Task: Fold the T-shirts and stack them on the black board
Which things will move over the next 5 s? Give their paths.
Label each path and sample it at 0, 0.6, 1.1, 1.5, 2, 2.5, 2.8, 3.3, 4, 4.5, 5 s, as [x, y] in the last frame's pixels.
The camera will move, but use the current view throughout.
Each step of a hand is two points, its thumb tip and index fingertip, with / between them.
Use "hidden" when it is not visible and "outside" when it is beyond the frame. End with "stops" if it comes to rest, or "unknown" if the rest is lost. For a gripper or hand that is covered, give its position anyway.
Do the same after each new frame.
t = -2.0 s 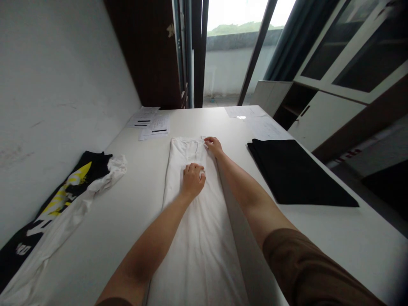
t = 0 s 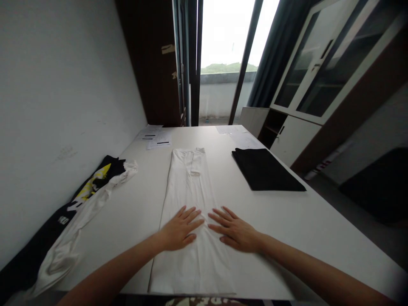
white T-shirt: [190, 208] [190, 214] [188, 207] [188, 201] [188, 198] [190, 189] [190, 192] [189, 194] stops
left hand: [195, 237]/[206, 222] [181, 262]/[195, 245] [187, 183]/[186, 174] [184, 170]/[177, 164] [184, 162]/[180, 157] [187, 155]/[185, 150] [184, 151]/[180, 148] [177, 159]/[177, 154] [175, 170]/[176, 163] [181, 185]/[182, 176] [190, 188]/[191, 179]
right hand: [223, 241]/[209, 227] [235, 275]/[218, 258] [210, 211]/[206, 197] [208, 200]/[205, 186] unknown

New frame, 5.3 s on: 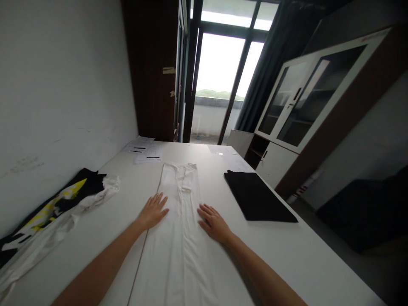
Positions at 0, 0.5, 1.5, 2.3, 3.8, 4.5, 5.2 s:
white T-shirt: [177, 224] [179, 230] [178, 230] [179, 220] stops
left hand: [167, 209]/[167, 197] [149, 276]/[159, 248] [182, 225]/[179, 205] [184, 212]/[182, 196] [169, 186]/[171, 182] [174, 197]/[174, 189] [167, 194]/[167, 187]
right hand: [201, 222]/[197, 209] [201, 222]/[197, 209] [201, 220]/[197, 209] [200, 209]/[197, 201] [184, 196]/[182, 187] [183, 200]/[186, 189] [184, 199]/[185, 190]

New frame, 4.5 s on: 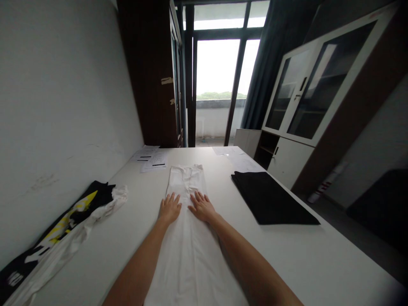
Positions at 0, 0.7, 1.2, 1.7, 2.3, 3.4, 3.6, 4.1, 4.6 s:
left hand: [180, 205]/[180, 196] [173, 202]/[174, 195] [190, 210]/[192, 200] [178, 204]/[177, 196] [174, 202]/[172, 195] [184, 203]/[183, 194] [184, 200]/[183, 191] [169, 199]/[167, 192] [171, 199]/[169, 192]
right hand: [189, 207]/[192, 196] [190, 206]/[191, 197] [196, 200]/[200, 193] [200, 200]/[199, 193] [204, 198]/[206, 191] [199, 201]/[195, 198] [199, 202]/[195, 199] [187, 209]/[186, 199] [192, 205]/[191, 196]

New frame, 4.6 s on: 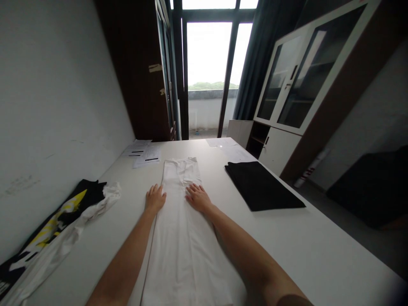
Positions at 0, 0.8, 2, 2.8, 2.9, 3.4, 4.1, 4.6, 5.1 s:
left hand: [165, 193]/[163, 187] [169, 217]/[167, 204] [164, 214]/[162, 202] [163, 213]/[161, 201] [163, 214]/[161, 202] [173, 224]/[173, 211] [168, 233]/[167, 217] [169, 235]/[170, 218] [198, 304]/[210, 268]
right hand: [187, 198]/[186, 189] [188, 196]/[190, 187] [196, 209]/[196, 199] [183, 233]/[178, 215] [193, 218]/[191, 205] [195, 219]/[193, 205] [187, 246]/[183, 223] [186, 235]/[182, 218] [200, 211]/[198, 202]

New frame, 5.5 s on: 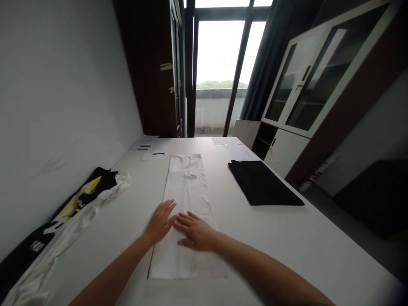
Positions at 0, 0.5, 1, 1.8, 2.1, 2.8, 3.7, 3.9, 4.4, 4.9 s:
white T-shirt: [187, 208] [187, 210] [187, 209] [187, 209] [187, 209] [187, 209] [187, 212] [185, 221] [187, 255] [189, 249]
left hand: [175, 217]/[178, 205] [173, 217]/[171, 203] [184, 252]/[187, 219] [168, 213]/[163, 201] [168, 213]/[165, 201] [165, 211]/[165, 200] [157, 247]/[174, 239] [151, 258]/[174, 251] outside [155, 228]/[170, 234]
right hand: [181, 245]/[174, 223] [186, 239]/[182, 213] [190, 227]/[190, 204] [200, 207]/[202, 194] [201, 204]/[203, 193] [207, 199]/[206, 192] [214, 252]/[203, 243] [217, 264]/[205, 256] outside unknown

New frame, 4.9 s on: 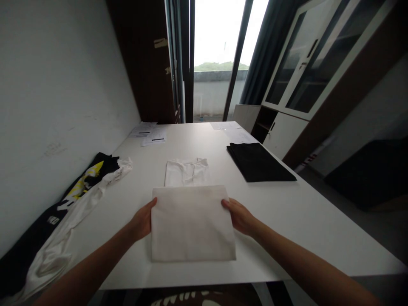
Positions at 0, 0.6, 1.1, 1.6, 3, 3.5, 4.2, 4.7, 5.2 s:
white T-shirt: [191, 214] [190, 197] [190, 184] stops
left hand: [160, 198]/[174, 204] [167, 170]/[176, 167] [171, 154]/[178, 154] [175, 160]/[173, 155] [191, 157]/[186, 157] [194, 157]/[194, 156] [185, 157]/[181, 159] [177, 158]/[174, 159] [195, 167]/[194, 161]

